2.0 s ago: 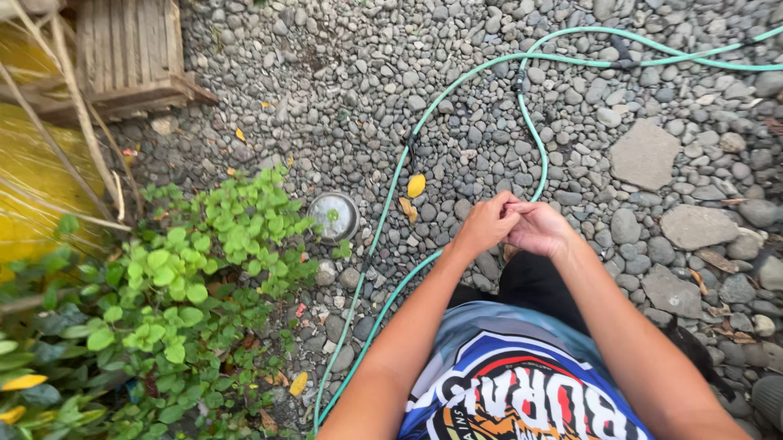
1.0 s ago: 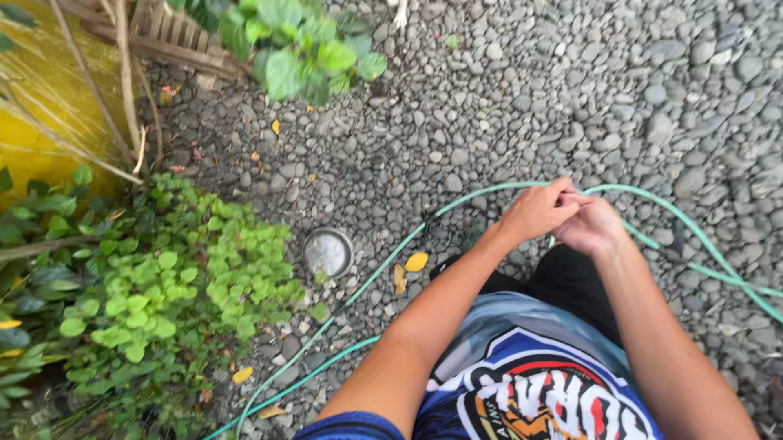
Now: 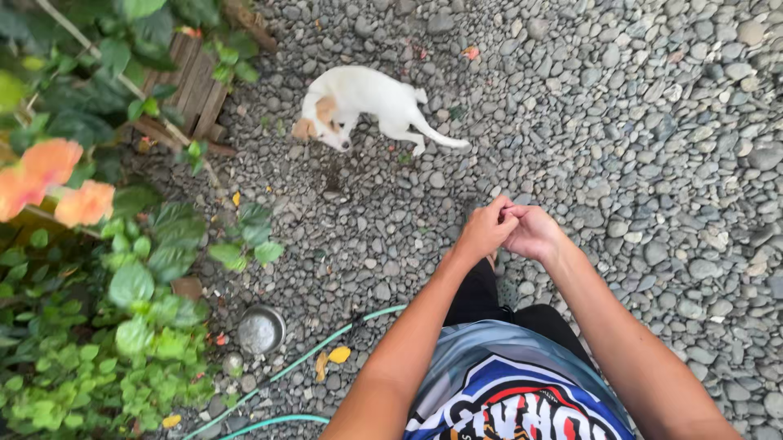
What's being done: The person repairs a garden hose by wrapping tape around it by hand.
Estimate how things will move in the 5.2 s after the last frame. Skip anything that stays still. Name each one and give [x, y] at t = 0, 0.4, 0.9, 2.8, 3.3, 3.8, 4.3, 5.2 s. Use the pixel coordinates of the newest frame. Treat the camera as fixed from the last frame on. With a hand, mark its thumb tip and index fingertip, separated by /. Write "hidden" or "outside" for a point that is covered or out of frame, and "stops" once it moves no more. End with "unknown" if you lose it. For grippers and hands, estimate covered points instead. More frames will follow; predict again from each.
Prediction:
black rubber tape strip: hidden hidden hidden [286, 41] [303, 71] [337, 49] outside [421, 62]
left hand: [514, 215]/[511, 208] [538, 72]/[536, 70] outside [304, 25]/[303, 31] [316, 78]/[306, 75] [342, 55]/[335, 60] [383, 11]/[387, 14] [414, 95]/[417, 98]
right hand: [507, 211]/[500, 204] [531, 79]/[515, 83] outside unknown

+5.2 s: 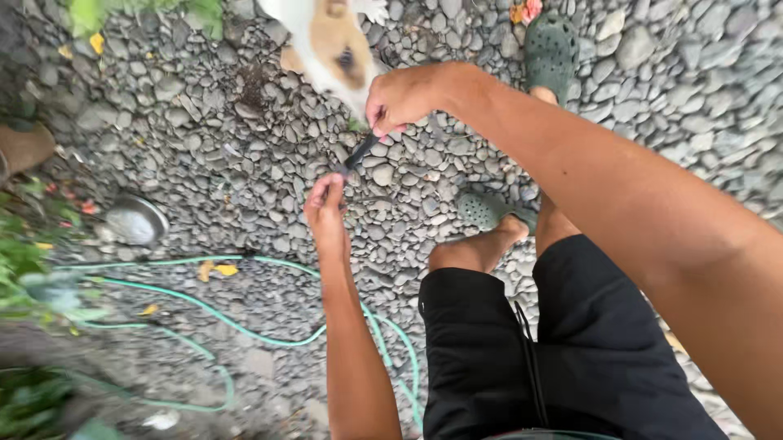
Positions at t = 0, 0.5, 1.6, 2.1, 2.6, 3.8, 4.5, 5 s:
green garden hose: [214, 312] [214, 312] [214, 312] [214, 312] [214, 312] [214, 312] [214, 312] [154, 375]
black rubber tape strip: [360, 153] [311, 330] [196, 411] outside outside outside [82, 436] [129, 383]
left hand: [336, 180]/[340, 183] [342, 313]/[338, 304] [266, 382]/[267, 376] outside outside outside [116, 420]/[117, 415] [156, 376]/[158, 375]
right hand: [381, 137]/[383, 139] [306, 304]/[310, 303] [136, 415]/[124, 401] outside outside outside [71, 435]/[74, 431] [127, 376]/[128, 374]

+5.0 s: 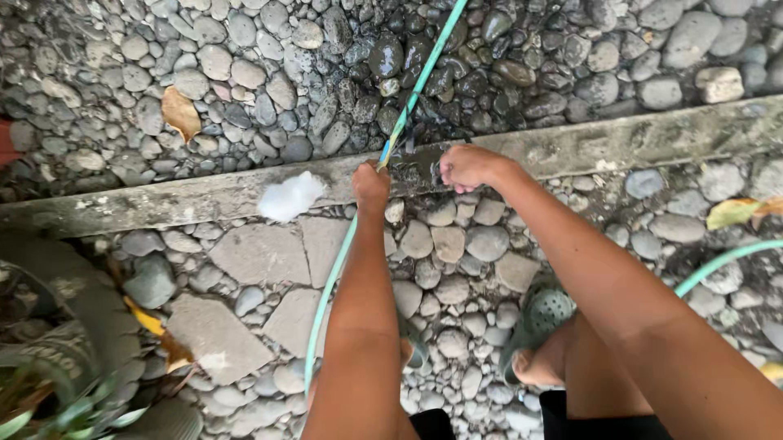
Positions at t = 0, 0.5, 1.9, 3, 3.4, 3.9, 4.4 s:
green garden hose: [384, 156] [379, 142] [427, 155] [426, 152] [426, 154] [427, 156] [429, 160]
black rubber tape strip: [422, 153] [396, 134] [433, 144] [440, 161] [440, 158] [425, 168] [432, 176]
left hand: [382, 168]/[377, 164] [380, 154]/[367, 149] [421, 157]/[431, 171] [425, 159]/[428, 170] [423, 162]/[432, 171] [418, 168]/[431, 181] [421, 169]/[427, 183]
right hand: [452, 178]/[456, 185] [406, 141]/[402, 138] [432, 157]/[420, 157] [451, 144]/[434, 156] [450, 159]/[447, 155] [432, 169]/[436, 164] [439, 181]/[436, 174]

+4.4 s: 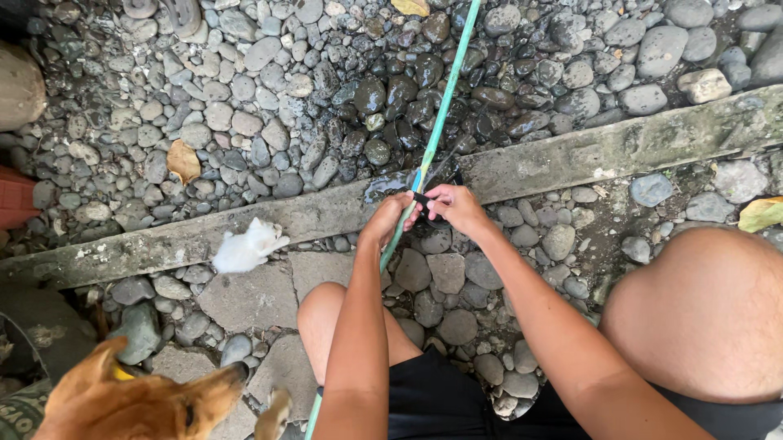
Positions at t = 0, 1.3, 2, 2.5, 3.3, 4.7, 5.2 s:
green garden hose: [418, 183] [429, 190] [438, 193] [433, 182] [414, 182] [409, 181] [418, 191]
black rubber tape strip: [422, 199] [406, 182] [470, 160] [418, 166] [420, 186] [420, 179] [409, 193]
left hand: [410, 193]/[418, 207] [423, 193]/[435, 194] [433, 196]/[439, 204] [427, 195]/[444, 197] [410, 195]/[427, 199] [403, 191]/[420, 195] [415, 196]/[427, 200]
right hand: [430, 203]/[427, 197] [383, 182]/[388, 184] [343, 169]/[341, 180] [391, 136]/[391, 143] [410, 89]/[418, 107] [460, 136]/[452, 123] [380, 199]/[401, 188]

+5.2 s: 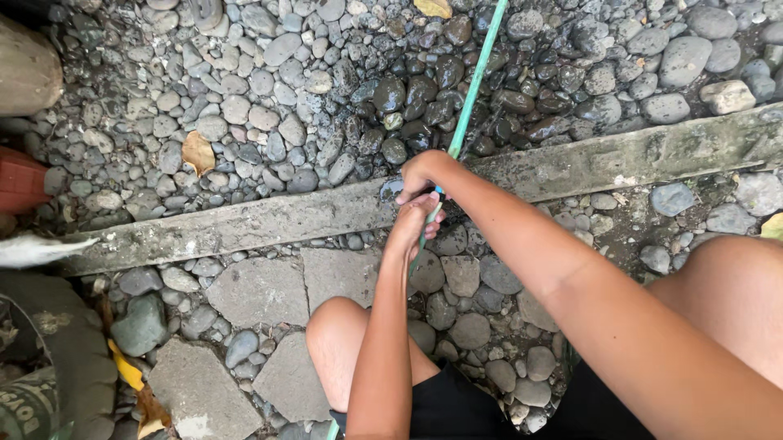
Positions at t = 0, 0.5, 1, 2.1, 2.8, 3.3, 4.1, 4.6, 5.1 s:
green garden hose: [439, 189] [419, 174] [407, 162] [394, 157] [442, 167] [451, 171] [445, 174] [422, 167] [412, 160]
black rubber tape strip: [428, 192] [363, 131] [428, 189] [438, 199] [486, 176] [441, 181] [410, 157] [422, 181] [413, 173]
left hand: [436, 194]/[447, 199] [413, 186]/[426, 190] [398, 176]/[399, 185] [392, 168]/[397, 182] [435, 178]/[443, 194] [442, 179]/[464, 179] [434, 180]/[444, 186] [414, 177]/[424, 169] [404, 174]/[410, 162]
right hand: [398, 197]/[419, 187] [363, 115]/[384, 136] [452, 201]/[467, 218] [502, 143]/[497, 145] [459, 183]/[456, 203] [418, 173]/[412, 179] [357, 132]/[372, 153] outside [460, 162]/[454, 159]

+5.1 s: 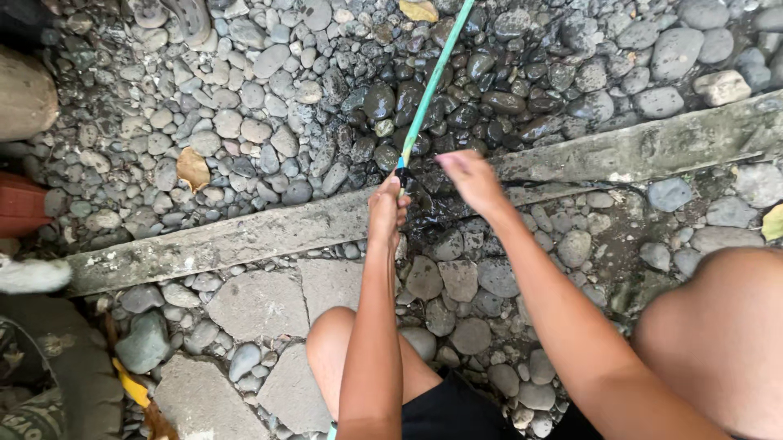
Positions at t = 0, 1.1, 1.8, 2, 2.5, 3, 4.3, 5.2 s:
green garden hose: [401, 165] [437, 169] [438, 173] [433, 183] [431, 172] [437, 175] [395, 157] [412, 160]
black rubber tape strip: [404, 178] [437, 183] [438, 183] [431, 180] [414, 172] [410, 174] [521, 154] [502, 158]
left hand: [394, 180]/[400, 167] [427, 183]/[432, 194] [433, 187]/[433, 177] [429, 187]/[439, 190] [427, 184]/[434, 183] [432, 184]/[434, 184] [387, 166]/[397, 180] [418, 170]/[403, 174]
right hand: [450, 165]/[445, 162] [437, 187]/[436, 192] [429, 148]/[433, 148] [409, 184]/[422, 169] [392, 170]/[401, 175] [358, 163]/[368, 174] [697, 82]/[689, 82] [415, 159]/[411, 163]

